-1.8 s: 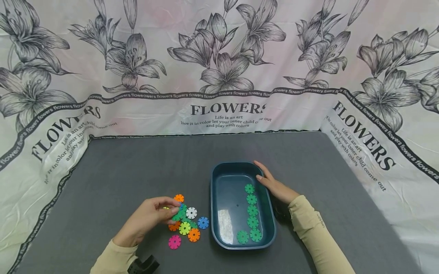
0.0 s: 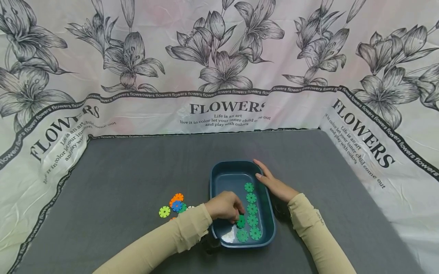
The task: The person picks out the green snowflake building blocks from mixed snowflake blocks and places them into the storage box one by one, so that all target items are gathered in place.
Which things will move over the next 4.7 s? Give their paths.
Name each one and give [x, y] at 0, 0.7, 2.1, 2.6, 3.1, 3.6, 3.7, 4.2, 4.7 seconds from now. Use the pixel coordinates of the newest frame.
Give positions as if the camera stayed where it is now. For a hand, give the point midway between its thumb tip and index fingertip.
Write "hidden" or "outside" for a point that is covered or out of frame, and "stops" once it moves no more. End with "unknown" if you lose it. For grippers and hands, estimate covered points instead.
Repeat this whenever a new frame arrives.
green snowflake block: [182, 208] hidden [178, 209] [180, 204] [202, 190] [230, 191] [233, 191] [239, 200] [241, 207]
left hand: [243, 216] [236, 199] [183, 209] [185, 202] [203, 186] [230, 186] [233, 187] [241, 194] [243, 202]

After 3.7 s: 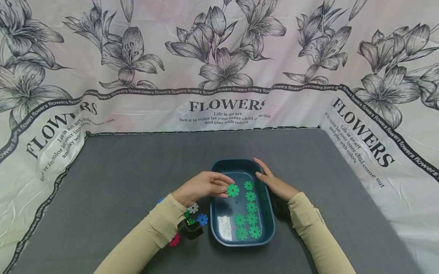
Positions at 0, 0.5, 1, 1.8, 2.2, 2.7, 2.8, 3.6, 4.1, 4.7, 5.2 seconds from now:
green snowflake block: [233, 190] [239, 198] [240, 206] stops
green snowflake block: [184, 213] [184, 213] [184, 213] [184, 213] [184, 213] [184, 214] [185, 214] [195, 197] [225, 184] [237, 187] [239, 195]
left hand: [233, 186] [240, 193] [243, 200] [241, 194] [192, 209] [191, 213] [192, 214] [199, 194] [226, 180] [240, 182] [242, 190]

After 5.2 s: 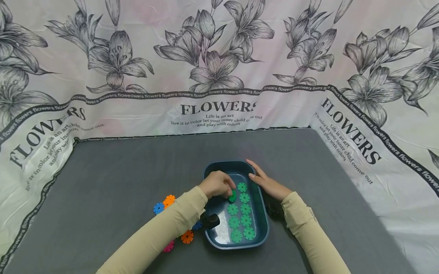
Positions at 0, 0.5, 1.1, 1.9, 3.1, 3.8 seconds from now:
green snowflake block: [185, 227] [185, 227] [185, 227] [185, 227] [183, 218] [211, 182]
left hand: [235, 191] [237, 193] [198, 185] [190, 227] [189, 218] [211, 178]

